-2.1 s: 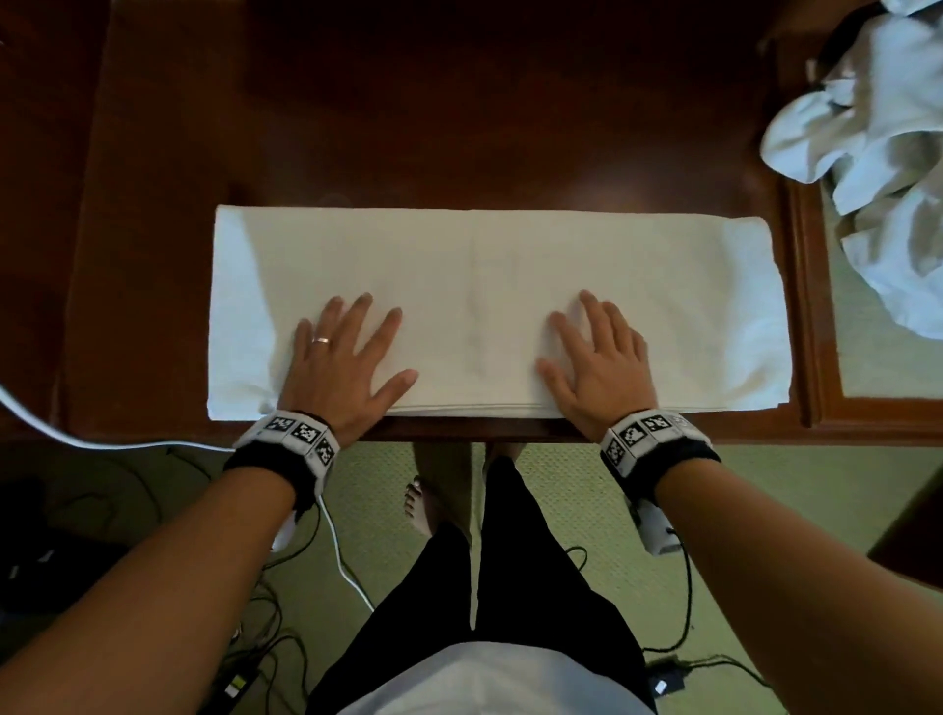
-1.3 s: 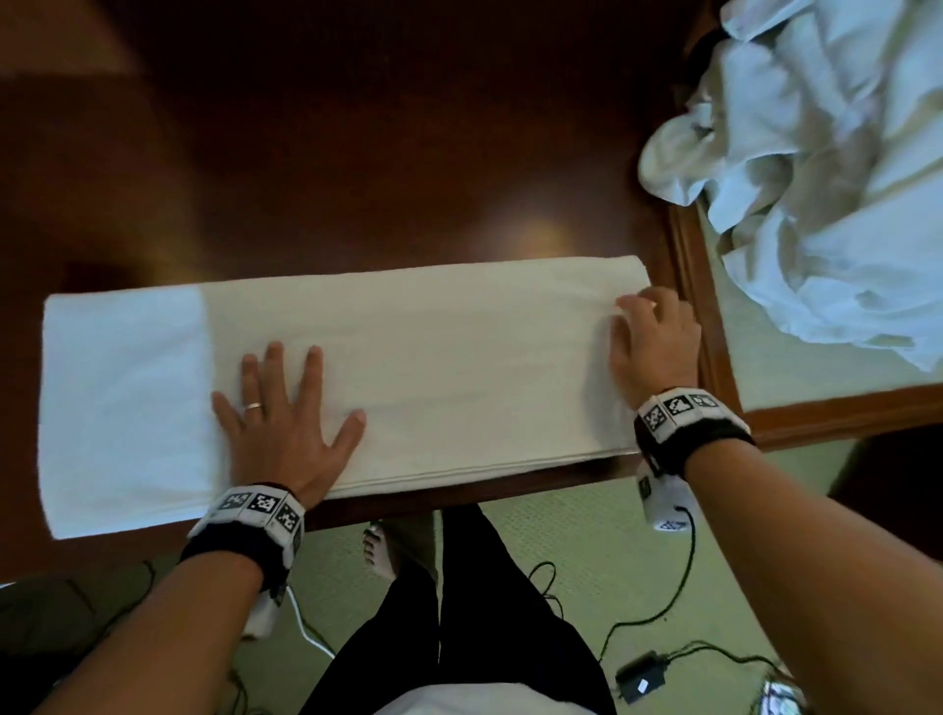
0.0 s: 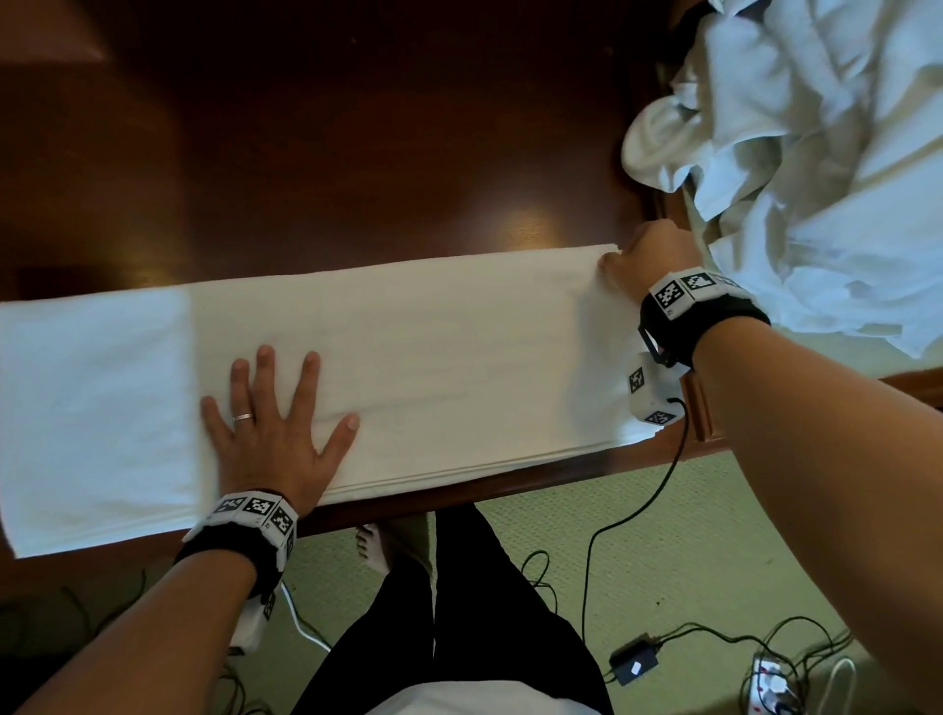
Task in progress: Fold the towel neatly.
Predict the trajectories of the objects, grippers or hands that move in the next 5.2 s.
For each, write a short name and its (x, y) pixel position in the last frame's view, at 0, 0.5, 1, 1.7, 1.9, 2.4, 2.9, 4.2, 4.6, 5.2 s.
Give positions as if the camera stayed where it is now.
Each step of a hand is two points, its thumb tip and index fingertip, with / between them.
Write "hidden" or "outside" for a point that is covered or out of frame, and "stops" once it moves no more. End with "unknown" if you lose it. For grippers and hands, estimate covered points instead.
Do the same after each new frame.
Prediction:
white hotel towel with gold lettering: (336, 386) (334, 386) (332, 385) (332, 396) (336, 406) (335, 400) (340, 392) (469, 298) (464, 306) (465, 311)
left hand: (349, 420)/(310, 363) (349, 420)/(310, 362) (349, 420)/(309, 360) (366, 449)/(336, 381) (369, 455)/(340, 384) (379, 466)/(341, 387) (390, 431)/(341, 374) (359, 411)/(384, 360) (311, 403)/(337, 377) (352, 410)/(351, 388)
right hand: (612, 261)/(627, 264) (610, 255)/(624, 251) (632, 234)/(628, 242) (634, 386)/(646, 388) (659, 394)/(668, 403) (505, 414)/(517, 357) (619, 357)/(634, 351) (485, 444)/(485, 396) (494, 474)/(491, 437) (483, 464)/(492, 449)

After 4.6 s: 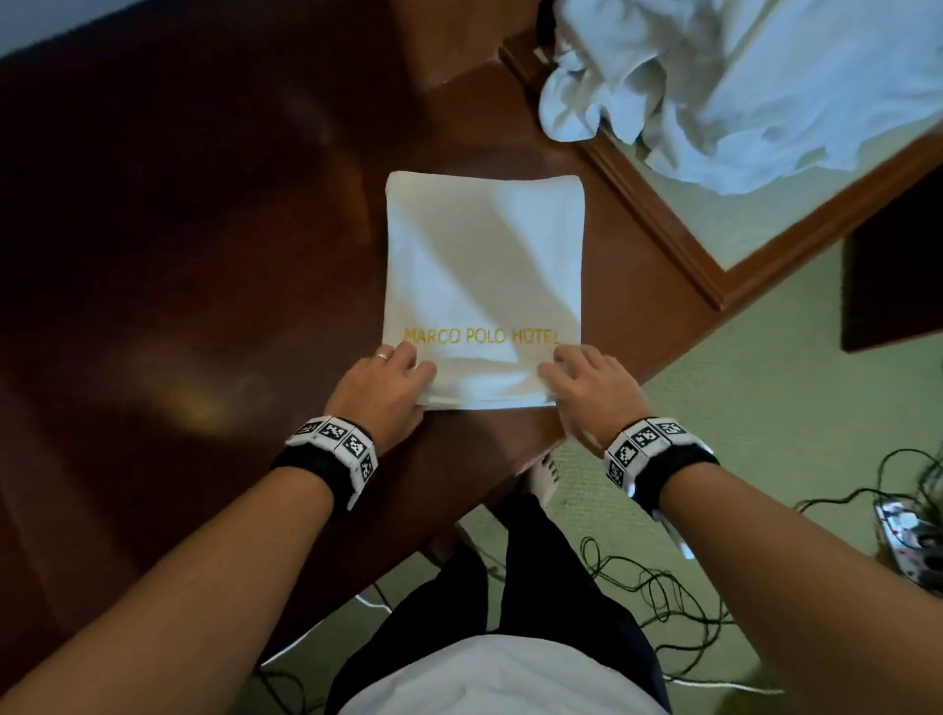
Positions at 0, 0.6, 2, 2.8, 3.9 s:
white hotel towel with gold lettering: (483, 289) (488, 289) (492, 296) (505, 293) (796, 102)
left hand: (404, 417)/(414, 386) (441, 401)/(430, 389) (443, 382)/(427, 374) (448, 280)/(414, 235) (778, 74)/(704, 45)
right hand: (569, 407)/(552, 380) (558, 398)/(559, 385) (572, 376)/(586, 379) (540, 267)/(550, 230) (898, 107)/(924, 112)

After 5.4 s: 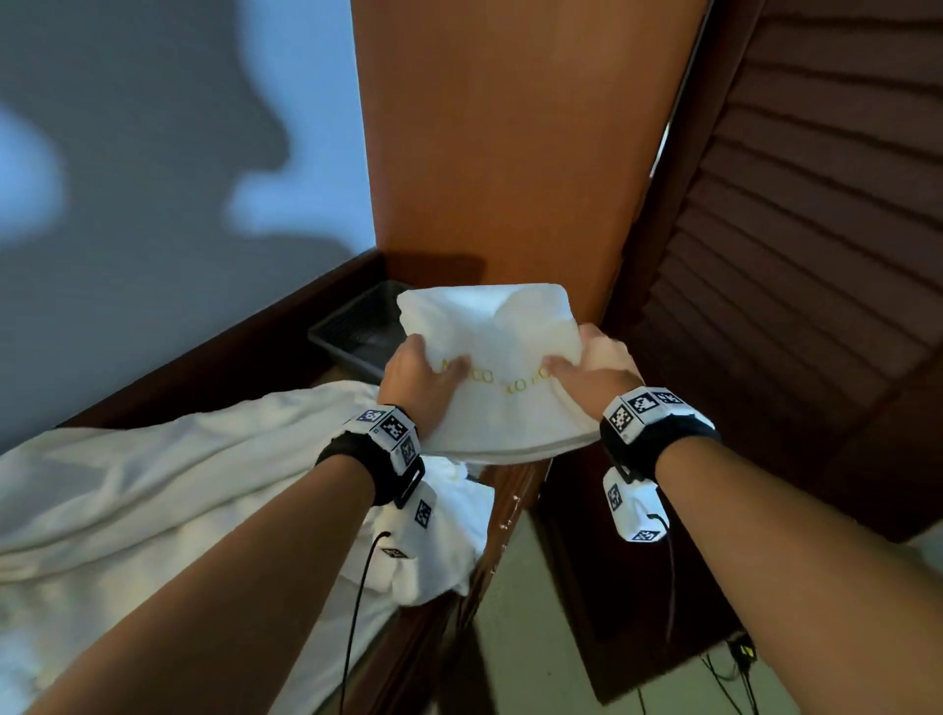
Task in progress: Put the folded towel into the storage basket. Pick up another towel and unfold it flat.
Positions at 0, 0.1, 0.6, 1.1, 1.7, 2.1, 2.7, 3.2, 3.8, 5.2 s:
white hotel towel with gold lettering: (498, 369) (485, 353) (432, 316) (415, 338) (413, 354) stops
white hotel towel with gold lettering: hidden hidden hidden hidden hidden (79, 672) (79, 672) (51, 696) outside outside
left hand: (466, 355)/(438, 358) (454, 346)/(430, 348) (427, 330)/(406, 328) (417, 352)/(403, 360) (401, 350)/(395, 359) (146, 476)/(145, 488) outside outside unknown
right hand: (547, 357)/(570, 348) (529, 339)/(549, 328) (456, 299)/(464, 293) (438, 326)/(446, 321) (424, 338)/(425, 335) (290, 409)/(298, 415) outside outside unknown

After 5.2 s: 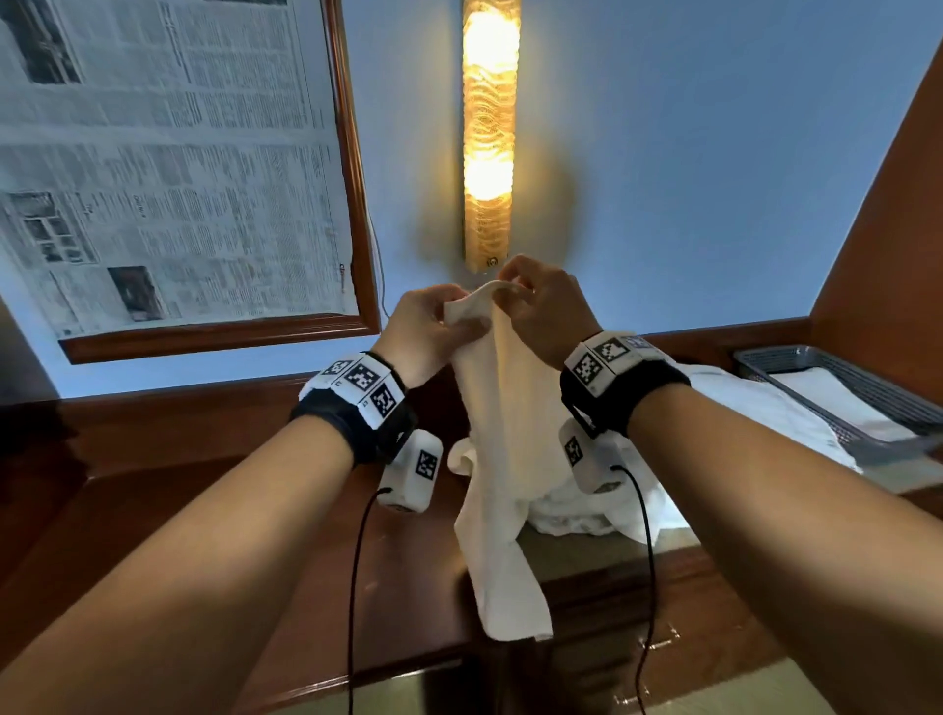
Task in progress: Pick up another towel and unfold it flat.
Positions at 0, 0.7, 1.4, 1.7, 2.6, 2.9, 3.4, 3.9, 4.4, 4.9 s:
white hotel towel with gold lettering: (508, 435) (456, 422) (516, 409) (541, 404) (467, 435) (452, 515) (340, 569) (342, 554) (352, 509) (409, 609)
left hand: (488, 321)/(483, 318) (381, 230)/(379, 274) (573, 227)/(552, 274) (593, 236)/(591, 263) (400, 250)/(418, 304) (359, 323)/(390, 374) (63, 330)/(115, 403) (106, 383)/(144, 466) (152, 341)/(208, 355) (25, 357)/(54, 370)
right hand: (500, 287)/(498, 288) (556, 358)/(564, 369) (601, 294)/(621, 305) (688, 301)/(684, 315) (597, 354)/(579, 352) (439, 348)/(455, 378) (428, 554)/(434, 556) (240, 437)/(292, 465) (488, 470)/(488, 498) (245, 270)/(232, 286)

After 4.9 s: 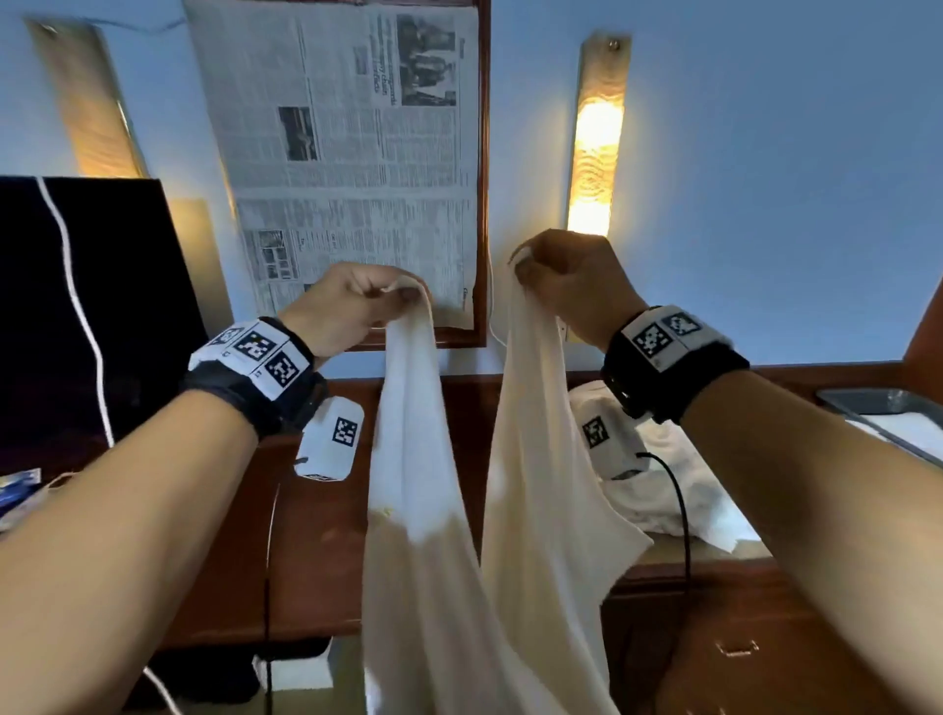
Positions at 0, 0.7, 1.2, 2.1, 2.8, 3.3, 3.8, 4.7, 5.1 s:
white hotel towel with gold lettering: (508, 568) (460, 444) (414, 492) (432, 484) (438, 502) (412, 495) (383, 515) (398, 514) (449, 463)
left hand: (413, 298)/(433, 302) (436, 217)/(434, 219) (410, 281)/(431, 306) (325, 313)/(329, 333) (442, 347)/(430, 368) (408, 340)/(398, 364) (327, 344)/(309, 361) (417, 371)/(401, 389) (423, 422)/(419, 437)
right hand: (519, 260)/(513, 267) (437, 179)/(432, 192) (421, 263)/(438, 278) (555, 503)/(558, 517) (458, 394)/(455, 401) (425, 390)/(428, 398) (544, 612)/(551, 627) (433, 373)/(432, 380) (444, 267)/(438, 275)

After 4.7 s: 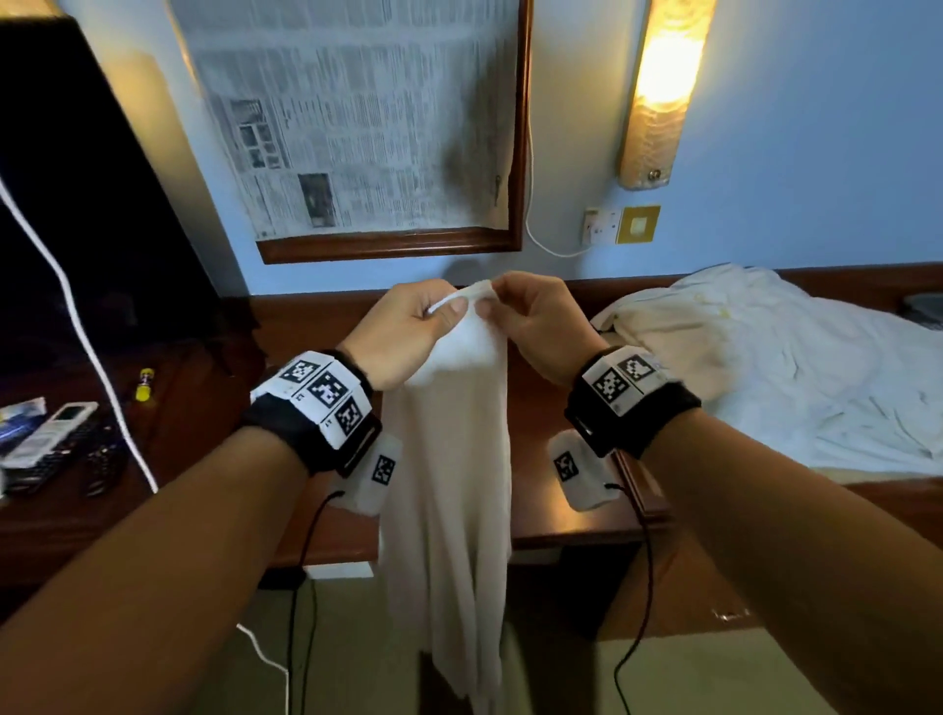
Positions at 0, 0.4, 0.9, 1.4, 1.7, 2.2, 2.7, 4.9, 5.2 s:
white hotel towel with gold lettering: (449, 486) (512, 423) (497, 481) (436, 448) (428, 431) (394, 476) (397, 470) (376, 542) (365, 556)
left hand: (463, 300)/(445, 327) (474, 369)/(466, 383) (489, 308)/(495, 317) (412, 337)/(401, 363) (378, 428)/(383, 433) (323, 426)/(343, 442) (294, 393)/(298, 407) (39, 477)/(98, 470) (104, 484)/(129, 464)
right hand: (484, 301)/(482, 311) (504, 139)/(492, 153) (513, 329)/(504, 324) (453, 268)/(451, 273) (447, 182)/(448, 199) (471, 259)/(461, 268) (485, 243)/(483, 268) (650, 437)/(650, 434) (638, 458)/(633, 447)

